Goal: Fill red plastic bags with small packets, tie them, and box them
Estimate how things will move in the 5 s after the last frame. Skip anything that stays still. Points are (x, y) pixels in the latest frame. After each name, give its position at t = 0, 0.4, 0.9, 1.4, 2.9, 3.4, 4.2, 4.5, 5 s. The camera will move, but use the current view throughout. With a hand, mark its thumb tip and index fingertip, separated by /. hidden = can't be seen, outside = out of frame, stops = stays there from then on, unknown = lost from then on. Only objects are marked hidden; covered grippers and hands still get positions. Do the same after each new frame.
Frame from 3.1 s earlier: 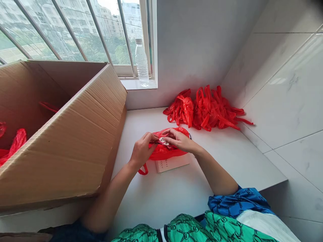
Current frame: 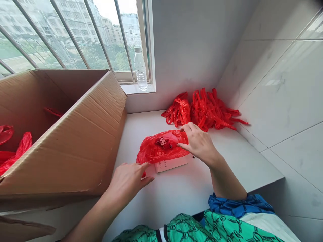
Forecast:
red plastic bag: (163, 147) (164, 144) (164, 145) (161, 149) (164, 154) (160, 158) (160, 149) (164, 148) (164, 151)
left hand: (149, 178)/(147, 172) (137, 158)/(141, 151) (135, 122)/(131, 112) (146, 133)/(146, 121) (163, 136)/(165, 127) (154, 128)/(163, 129) (144, 140)/(144, 136) (163, 144)/(163, 136) (160, 148)/(161, 138)
right hand: (180, 141)/(182, 133) (189, 122)/(187, 119) (194, 110)/(196, 118) (161, 134)/(158, 118) (169, 126)/(165, 136) (166, 140)/(161, 139) (189, 145)/(184, 135) (161, 152)/(161, 131) (161, 153)/(161, 136)

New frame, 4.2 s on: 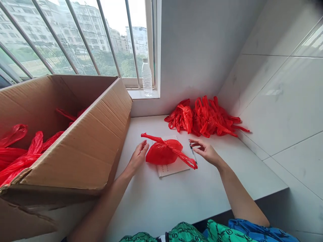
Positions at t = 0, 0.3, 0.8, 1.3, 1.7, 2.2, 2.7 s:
left hand: (148, 142)/(148, 139) (166, 147)/(166, 139) (163, 151)/(164, 141) stops
right hand: (192, 149)/(187, 139) (164, 155)/(164, 134) (163, 156)/(164, 140) (164, 157)/(164, 141) stops

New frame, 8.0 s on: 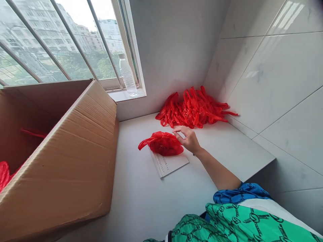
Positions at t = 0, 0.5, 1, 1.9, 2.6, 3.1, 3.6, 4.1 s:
red plastic bag: (166, 144) (164, 144) (175, 142) (165, 155) stops
right hand: (175, 133)/(173, 134) (168, 142)/(171, 138) (177, 135)/(173, 134) (169, 156)/(173, 154) (172, 148)/(169, 138) (164, 151)/(163, 141) (164, 151)/(163, 142) unknown

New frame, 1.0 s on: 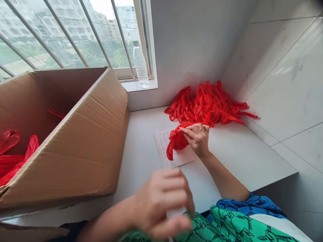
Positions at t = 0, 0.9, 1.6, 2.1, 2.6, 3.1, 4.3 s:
red plastic bag: (182, 137) (169, 149) (171, 148) (170, 149) (170, 149) (169, 149) (162, 140)
right hand: (185, 131)/(180, 129) (174, 150)/(178, 149) (178, 143)/(176, 133) (169, 145)/(170, 134) (169, 145)/(169, 135) unknown

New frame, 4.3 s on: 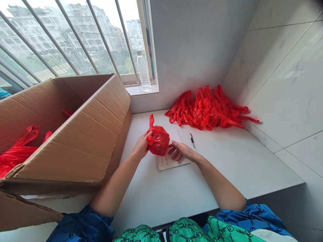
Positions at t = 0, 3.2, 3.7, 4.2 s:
right hand: (172, 140)/(168, 150) (163, 155)/(164, 156) (165, 150)/(163, 150) (170, 114)/(172, 109)

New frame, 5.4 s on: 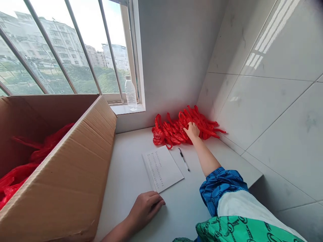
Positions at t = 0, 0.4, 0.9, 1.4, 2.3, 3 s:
red plastic bag: (187, 126) (178, 123) (161, 172) (164, 167) (162, 168) (162, 170)
left hand: (162, 200)/(163, 206) (162, 200)/(164, 206) (138, 167)/(141, 166) (162, 171)/(162, 173) (149, 162)/(150, 162) (137, 165)/(137, 162)
right hand: (184, 128)/(187, 126) (184, 122)/(180, 118) (173, 155)/(171, 154) (169, 170)/(169, 170) (174, 156)/(174, 157) (193, 142)/(196, 136)

